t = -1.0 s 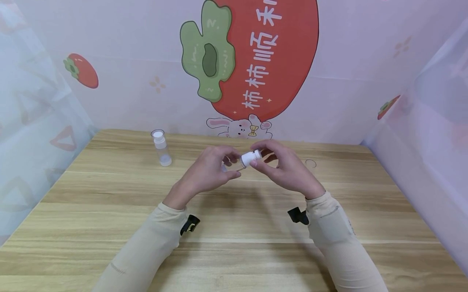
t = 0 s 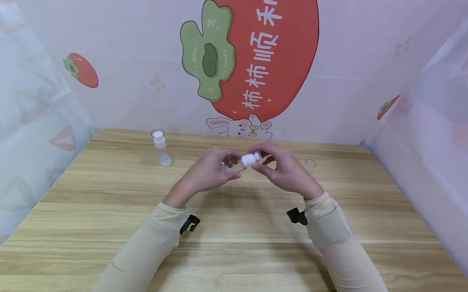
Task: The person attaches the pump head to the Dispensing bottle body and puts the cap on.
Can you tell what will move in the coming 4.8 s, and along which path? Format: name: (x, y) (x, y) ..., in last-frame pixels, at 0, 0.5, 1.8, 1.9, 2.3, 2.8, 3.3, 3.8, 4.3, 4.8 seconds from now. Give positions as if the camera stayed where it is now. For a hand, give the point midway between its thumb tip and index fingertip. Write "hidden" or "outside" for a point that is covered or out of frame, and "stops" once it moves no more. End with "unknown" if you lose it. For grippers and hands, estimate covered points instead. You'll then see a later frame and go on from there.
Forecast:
right hand: (247, 162) (247, 161) (265, 151) (270, 150) (286, 147) (298, 150) (301, 158) (302, 162) stops

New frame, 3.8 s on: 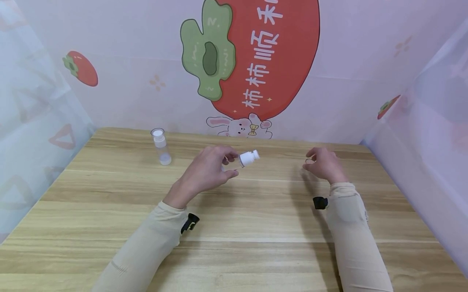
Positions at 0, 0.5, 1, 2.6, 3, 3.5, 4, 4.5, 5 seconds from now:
clear plastic cap: (309, 165) (309, 164) (308, 164) (290, 146) (278, 149) (270, 151) (265, 152) (260, 154) (256, 156)
right hand: (302, 161) (302, 164) (302, 163) (286, 146) (278, 147) (270, 150) (266, 152) (261, 154) (257, 156)

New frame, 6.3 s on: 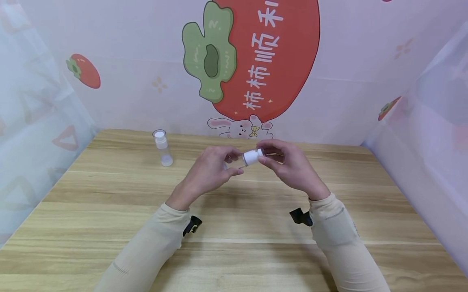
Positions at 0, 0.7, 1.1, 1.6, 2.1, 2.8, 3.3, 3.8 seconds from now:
clear dispensing bottle body: (235, 163) (235, 162) (234, 163) (233, 162) (228, 163) (210, 157) (204, 161) (203, 163)
white pump head: (252, 157) (252, 156) (251, 156) (249, 156) (243, 156) (218, 145) (206, 145) (203, 146)
clear plastic cap: (255, 156) (254, 155) (253, 155) (251, 155) (245, 155) (219, 143) (207, 143) (203, 144)
left hand: (239, 165) (239, 164) (238, 164) (237, 165) (231, 163) (211, 154) (203, 154) (200, 154)

